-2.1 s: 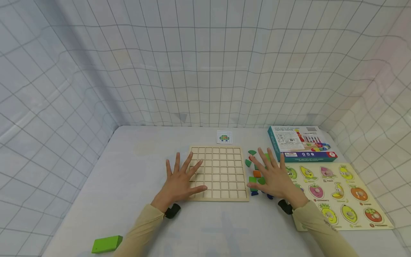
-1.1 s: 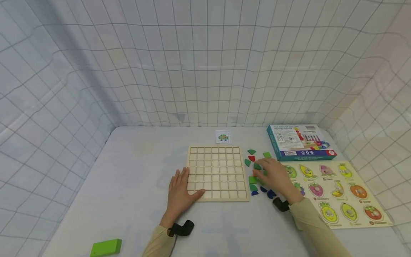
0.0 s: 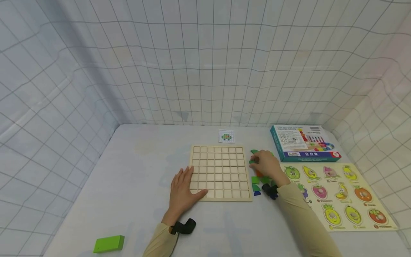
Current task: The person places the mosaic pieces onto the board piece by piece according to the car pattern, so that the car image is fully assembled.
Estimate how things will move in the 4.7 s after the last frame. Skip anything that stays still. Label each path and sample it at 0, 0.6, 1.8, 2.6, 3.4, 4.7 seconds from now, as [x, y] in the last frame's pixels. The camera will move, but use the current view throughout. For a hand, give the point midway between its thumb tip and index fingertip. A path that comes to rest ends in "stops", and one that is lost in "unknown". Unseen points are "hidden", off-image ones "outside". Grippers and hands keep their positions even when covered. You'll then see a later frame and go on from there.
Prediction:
dark green quarter-circle tile: [251, 162] [253, 162] [233, 160] [212, 162] stops
right hand: [244, 164] [246, 164] [226, 159] [206, 160] [205, 162] [249, 156]

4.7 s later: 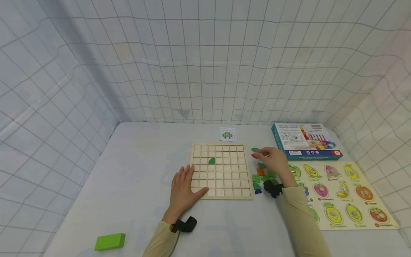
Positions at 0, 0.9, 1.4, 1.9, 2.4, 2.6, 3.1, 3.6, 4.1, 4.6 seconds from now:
light green square tile: hidden [270, 153] [267, 153] [265, 154] [265, 153] [265, 153] [255, 151] [229, 158] [220, 160] [219, 161]
right hand: [250, 154] [263, 157] [260, 155] [259, 154] [258, 154] [258, 154] [248, 149] [222, 158] [213, 159] [213, 159]

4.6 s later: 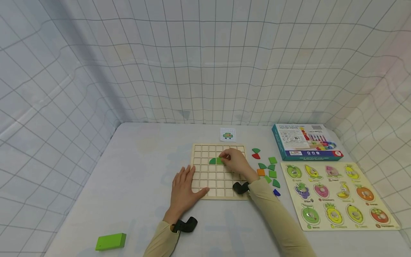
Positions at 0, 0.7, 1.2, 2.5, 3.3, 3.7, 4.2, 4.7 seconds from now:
dark green quarter-circle tile: [262, 166] [262, 166] [262, 166] [261, 166] [260, 165] [261, 165] [260, 164] [241, 159]
right hand: [214, 159] [214, 160] [215, 161] [255, 166] [254, 166] [254, 166] [252, 165] [234, 160]

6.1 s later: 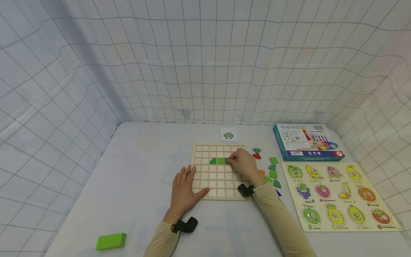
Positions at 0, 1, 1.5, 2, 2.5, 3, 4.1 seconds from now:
right hand: [222, 161] [228, 164] [251, 161] [265, 165] [265, 167] stops

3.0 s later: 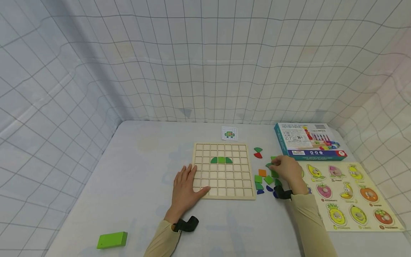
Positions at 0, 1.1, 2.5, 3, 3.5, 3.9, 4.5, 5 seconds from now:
dark green quarter-circle tile: [269, 166] [268, 166] [212, 168] [206, 168] stops
right hand: [264, 165] [262, 166] [207, 167] [200, 166] [200, 165] [200, 166] [202, 166] [221, 165]

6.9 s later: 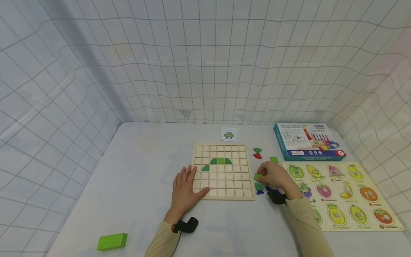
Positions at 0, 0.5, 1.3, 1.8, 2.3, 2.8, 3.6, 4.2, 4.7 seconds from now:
light green square tile: [258, 177] [258, 177] [253, 169] [227, 168] [214, 168] stops
right hand: [251, 177] [251, 178] [245, 169] [220, 168] [208, 167] [208, 167] [208, 168] [214, 169] [243, 167]

